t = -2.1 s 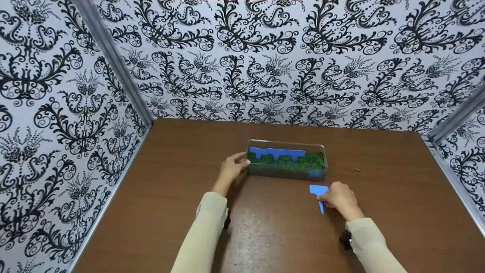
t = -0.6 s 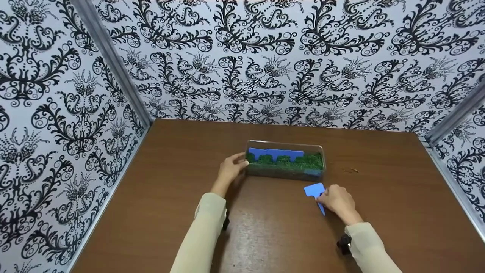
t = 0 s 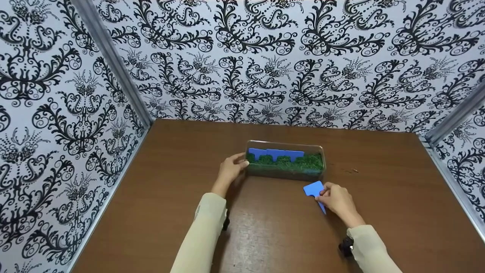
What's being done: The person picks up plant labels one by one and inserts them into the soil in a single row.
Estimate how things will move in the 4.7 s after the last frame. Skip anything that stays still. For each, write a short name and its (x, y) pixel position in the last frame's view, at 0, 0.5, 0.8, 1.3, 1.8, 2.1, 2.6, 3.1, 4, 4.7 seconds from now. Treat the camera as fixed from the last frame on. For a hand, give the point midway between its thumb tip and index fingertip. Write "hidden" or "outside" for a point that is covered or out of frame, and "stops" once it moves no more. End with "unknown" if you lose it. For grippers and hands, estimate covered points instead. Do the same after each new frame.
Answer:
blue T-shaped plant label: (314, 191) (317, 190) (318, 190) (319, 189) (320, 187) (321, 185) (322, 182) (322, 180) (327, 172) (326, 167)
right hand: (321, 199) (322, 199) (323, 199) (323, 197) (324, 195) (325, 194) (326, 190) (327, 187) (330, 180) (329, 175)

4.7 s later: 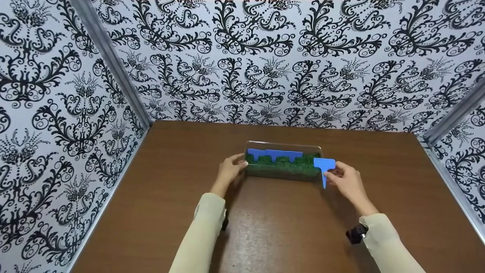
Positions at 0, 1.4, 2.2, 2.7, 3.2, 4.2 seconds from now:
blue T-shaped plant label: (324, 167) (322, 158) (322, 154) (321, 152) (320, 150) (315, 154)
right hand: (328, 175) (325, 164) (326, 158) (325, 156) (324, 153) (320, 155)

